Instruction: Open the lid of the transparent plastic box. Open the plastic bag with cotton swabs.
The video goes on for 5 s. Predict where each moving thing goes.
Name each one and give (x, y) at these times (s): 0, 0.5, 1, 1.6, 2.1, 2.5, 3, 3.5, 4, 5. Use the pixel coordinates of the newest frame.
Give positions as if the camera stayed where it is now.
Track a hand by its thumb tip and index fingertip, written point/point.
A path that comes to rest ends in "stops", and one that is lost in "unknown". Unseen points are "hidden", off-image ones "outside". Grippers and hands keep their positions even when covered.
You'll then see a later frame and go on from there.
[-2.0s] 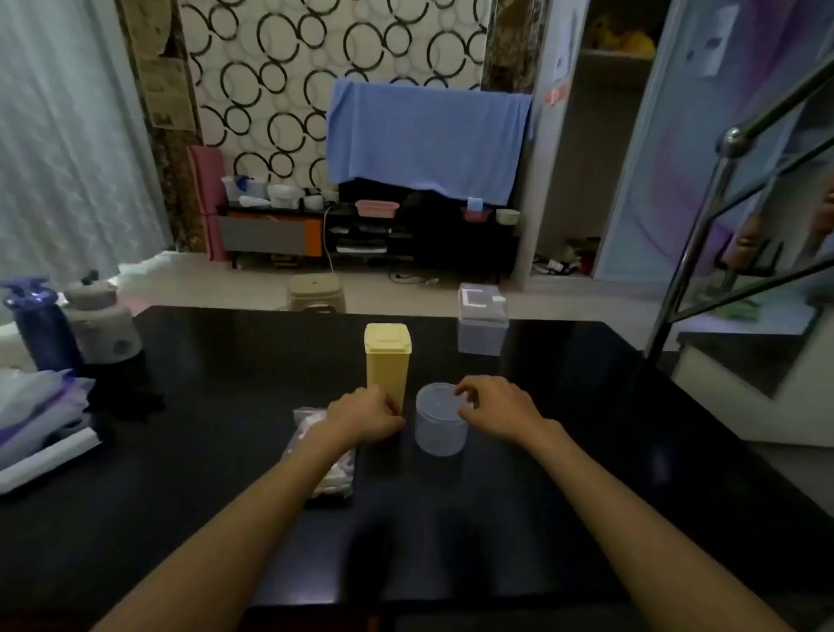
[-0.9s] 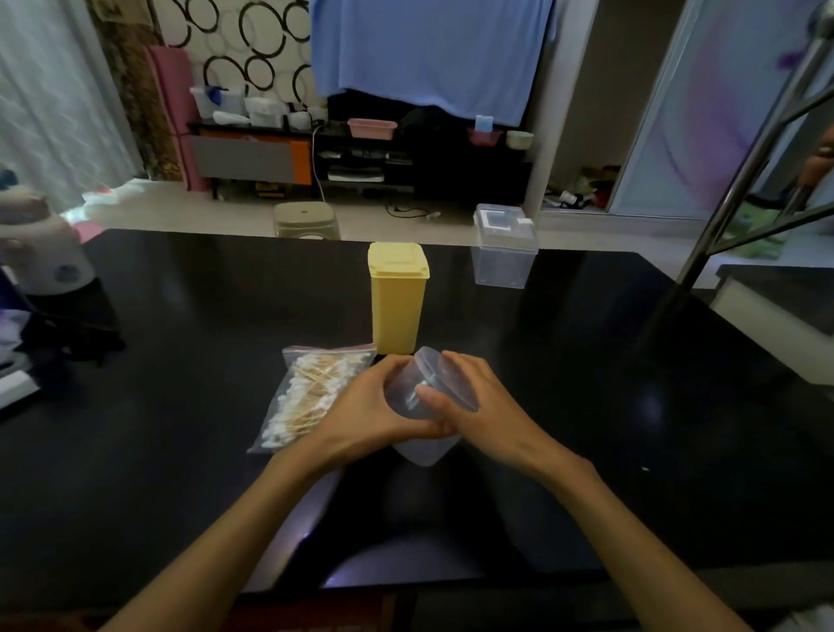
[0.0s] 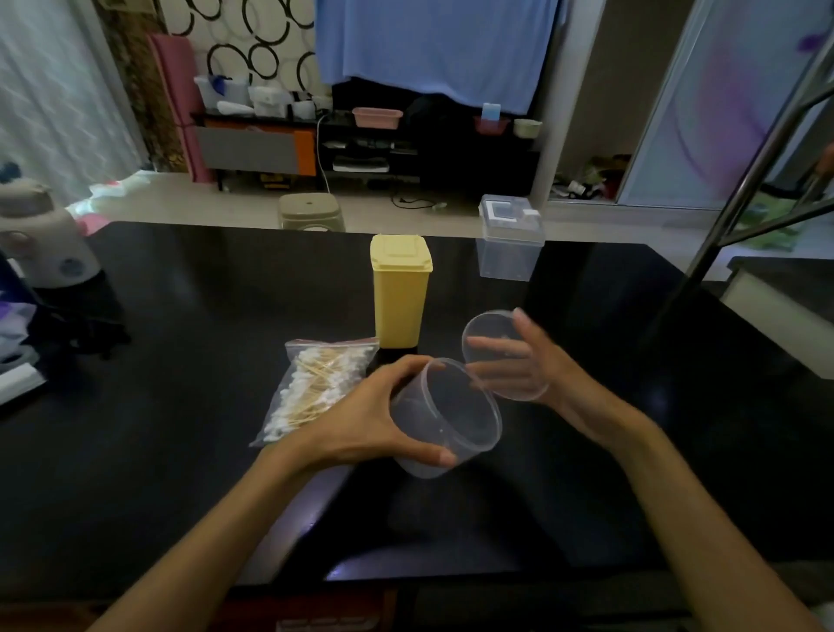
round transparent plastic box with hinged lid: (446, 417) (453, 362) (491, 382) (484, 384) (491, 380) stops
clear zip bag of cotton swabs: (313, 391) (313, 391) (313, 391) (319, 397) (328, 439) (375, 382) (362, 407) (362, 411) (371, 409) (390, 421)
left hand: (449, 458)/(447, 364) (459, 396)/(437, 324) (492, 367)/(474, 354) (334, 356)/(290, 331) (299, 453)/(319, 405) (393, 374)/(394, 362) (419, 394)/(419, 395) (400, 403)/(405, 413) (358, 379)/(362, 390) (422, 453)/(396, 389)
right hand: (507, 310)/(464, 337) (562, 322)/(517, 351) (522, 362)/(519, 358) (471, 336)/(467, 326) (396, 395)/(395, 371) (412, 383)/(407, 368) (412, 406)/(405, 401) (404, 416)/(406, 420) (440, 430)/(439, 424) (420, 416)/(424, 433)

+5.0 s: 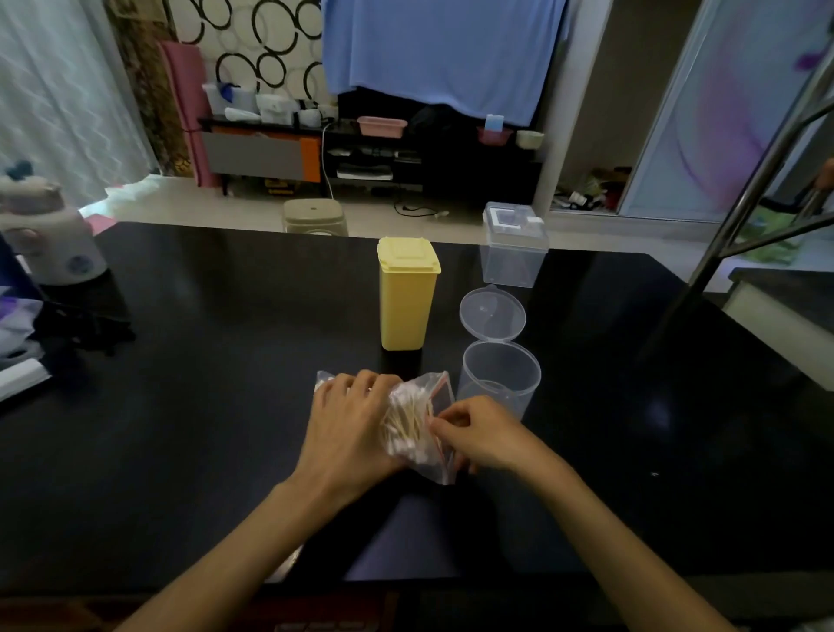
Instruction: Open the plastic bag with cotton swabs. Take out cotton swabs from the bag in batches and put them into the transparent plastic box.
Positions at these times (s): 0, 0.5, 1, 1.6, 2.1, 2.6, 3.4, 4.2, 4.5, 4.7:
round transparent plastic box with hinged lid: (498, 381) (498, 381) (498, 381) (498, 381) (498, 381) (498, 381) (498, 385) (523, 396) (516, 396) (512, 390)
clear zip bag of cotton swabs: (395, 422) (391, 432) (388, 436) (387, 437) (385, 442) (382, 437) (349, 416) stops
bunch of cotton swabs: hidden hidden hidden (427, 439) (426, 442) (454, 447) (555, 334) (513, 404) (511, 410) (509, 410)
left hand: (428, 454)/(401, 390) (430, 469)/(413, 387) (422, 436)/(414, 392) (417, 437)/(411, 392) (424, 441)/(410, 394) (415, 425)/(398, 392) (508, 421)/(461, 343) (531, 430)/(532, 342) (528, 431)/(526, 341) (526, 425)/(520, 336)
right hand: (425, 417)/(429, 434) (419, 440)/(403, 434) (411, 447)/(398, 429) (404, 439)/(394, 442) (411, 441)/(397, 451) (436, 452)/(436, 466) (538, 330)/(524, 338) (517, 420)/(522, 406) (510, 426)/(518, 407) (513, 402)/(498, 383)

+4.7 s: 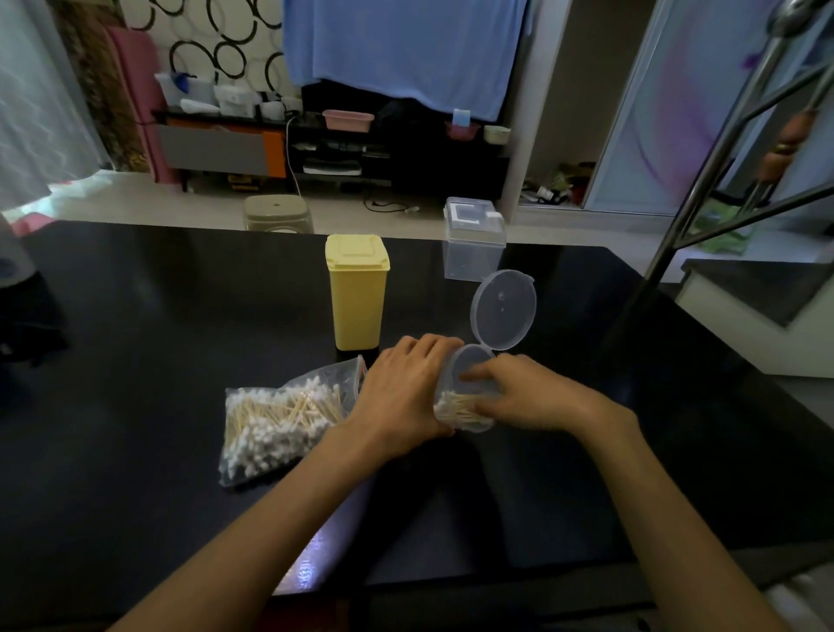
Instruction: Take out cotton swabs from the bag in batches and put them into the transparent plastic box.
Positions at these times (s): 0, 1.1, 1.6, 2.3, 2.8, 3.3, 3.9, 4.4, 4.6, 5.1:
clear zip bag of cotton swabs: (287, 422) (287, 422) (287, 422) (313, 414) (289, 435) stops
bunch of cotton swabs: (461, 408) (466, 396) (475, 399) (449, 392) stops
bunch of cotton swabs: hidden hidden hidden hidden hidden hidden (352, 440) (361, 438) stops
left hand: (473, 422)/(467, 333) (467, 415)/(451, 327) (466, 427)/(441, 355) (305, 400)/(301, 352) (292, 443)/(304, 385) (307, 449)/(315, 386) (311, 443)/(312, 382) (326, 437)/(310, 373) (326, 438)/(311, 373) (334, 442)/(312, 372)
right hand: (460, 400)/(448, 381) (481, 378)/(481, 370) (491, 365)/(482, 361) (399, 394)/(373, 393) (342, 431)/(341, 443) (327, 444)/(307, 444) (342, 433)/(336, 451) (329, 439)/(321, 441) (343, 440)/(336, 442) (336, 445)/(320, 448)

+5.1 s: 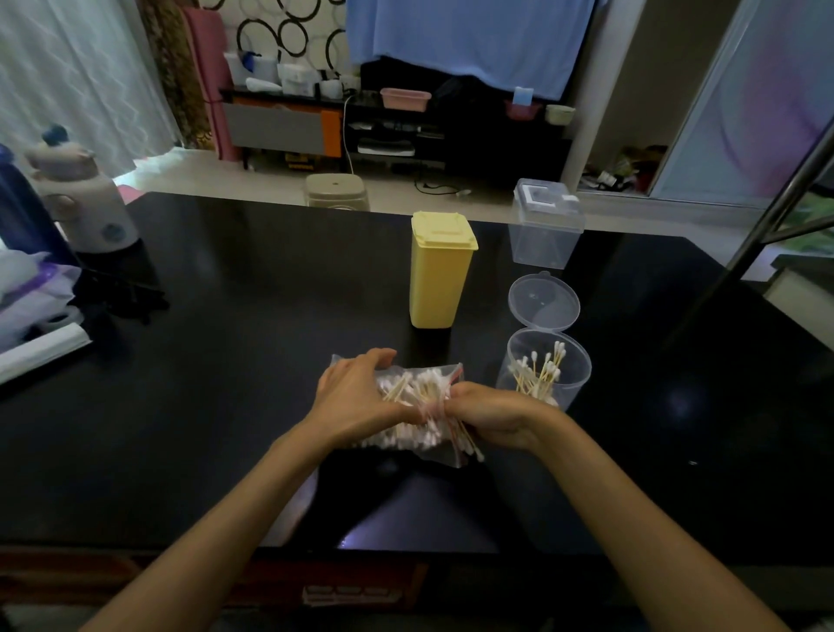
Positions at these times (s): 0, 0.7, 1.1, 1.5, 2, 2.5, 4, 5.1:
bunch of cotton swabs: (447, 416) (459, 413) (459, 415) (476, 397) (497, 369) (579, 354) (561, 300) (562, 295)
left hand: (426, 414)/(396, 346) (423, 409)/(393, 346) (418, 409)/(393, 346) (413, 400)/(385, 348) (434, 297)/(429, 296) (572, 307)/(537, 356) (545, 278)/(546, 290) (544, 270)/(544, 285)
right hand: (422, 417)/(405, 419) (429, 411)/(411, 414) (428, 404)/(412, 416) (450, 388)/(450, 413) (474, 370)/(477, 380) (546, 356)/(548, 369) (580, 315)/(565, 322) (601, 279)/(581, 284)

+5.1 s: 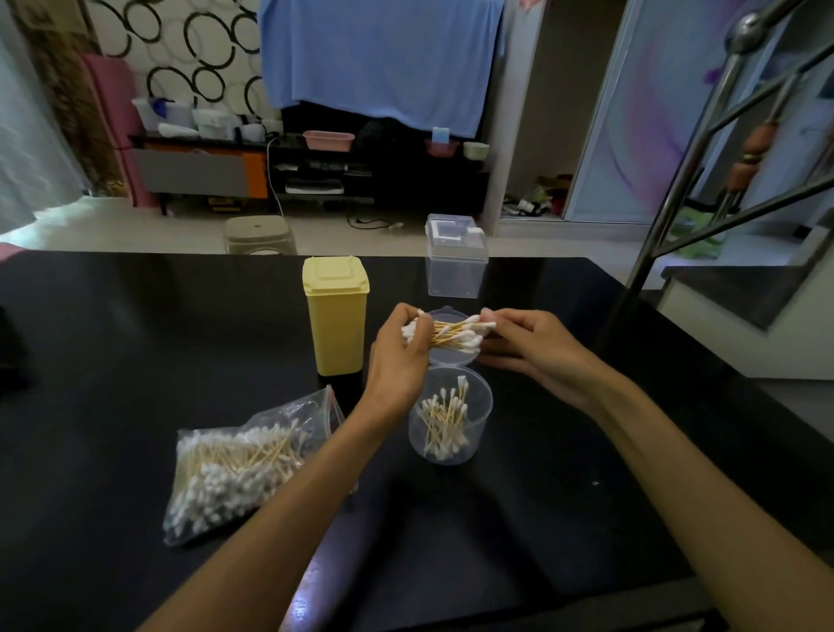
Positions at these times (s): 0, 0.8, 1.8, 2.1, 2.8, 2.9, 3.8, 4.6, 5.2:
round transparent plastic box with hinged lid: (450, 414) (450, 414) (451, 413) (453, 353) (452, 381) (449, 382) (430, 373) stops
bunch of cotton swabs: (444, 420) (444, 420) (450, 413) (459, 347) hidden hidden hidden hidden hidden
bunch of cotton swabs: (447, 334) (476, 332) (503, 349) (529, 333) (466, 363) (457, 367) (437, 387) (430, 384) (432, 380)
left hand: (427, 310)/(430, 325) (459, 310)/(464, 329) (472, 449)/(428, 381) (458, 385)/(444, 303) (459, 434)/(448, 330) (460, 439)/(447, 333) (439, 424)/(419, 326) (450, 420)/(420, 331) (463, 414)/(424, 323)
right hand: (481, 314)/(464, 320) (485, 295)/(472, 318) (505, 325)/(496, 345) (532, 305)/(523, 329) (462, 328)/(469, 349) (452, 333)/(457, 350) (441, 369)/(432, 346) (412, 392)/(402, 393) (434, 416)/(416, 384)

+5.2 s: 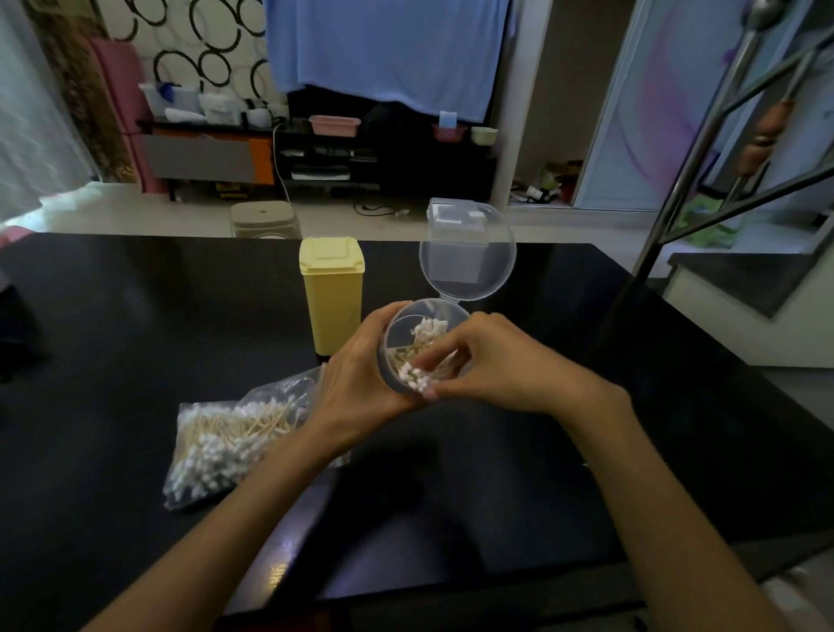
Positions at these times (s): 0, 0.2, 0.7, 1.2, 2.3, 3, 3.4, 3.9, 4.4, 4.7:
round transparent plastic box with hinged lid: (422, 348) (426, 355) (425, 365) (419, 369) (426, 372) (431, 372) (422, 363) (440, 371) (438, 366) (437, 361)
bunch of cotton swabs: (421, 356) (424, 361) (426, 386) (423, 394) (427, 396) (435, 394) (426, 385) (445, 396) (444, 388) (431, 387)
left hand: (450, 389)/(415, 301) (445, 398)/(416, 306) (440, 407)/(424, 312) (440, 411)/(421, 317) (443, 419)/(425, 323) (444, 420)/(422, 328) (436, 412)/(410, 321) (461, 415)/(438, 319) (454, 414)/(429, 320) (454, 410)/(428, 316)
right hand: (421, 390)/(405, 359) (448, 318)/(427, 302) (431, 383)/(403, 349) (416, 385)/(394, 355) (430, 388)/(413, 369) (433, 379)/(441, 380) (438, 325)/(429, 355) (407, 350)/(413, 355) (433, 326)/(424, 304) (432, 374)/(422, 351)

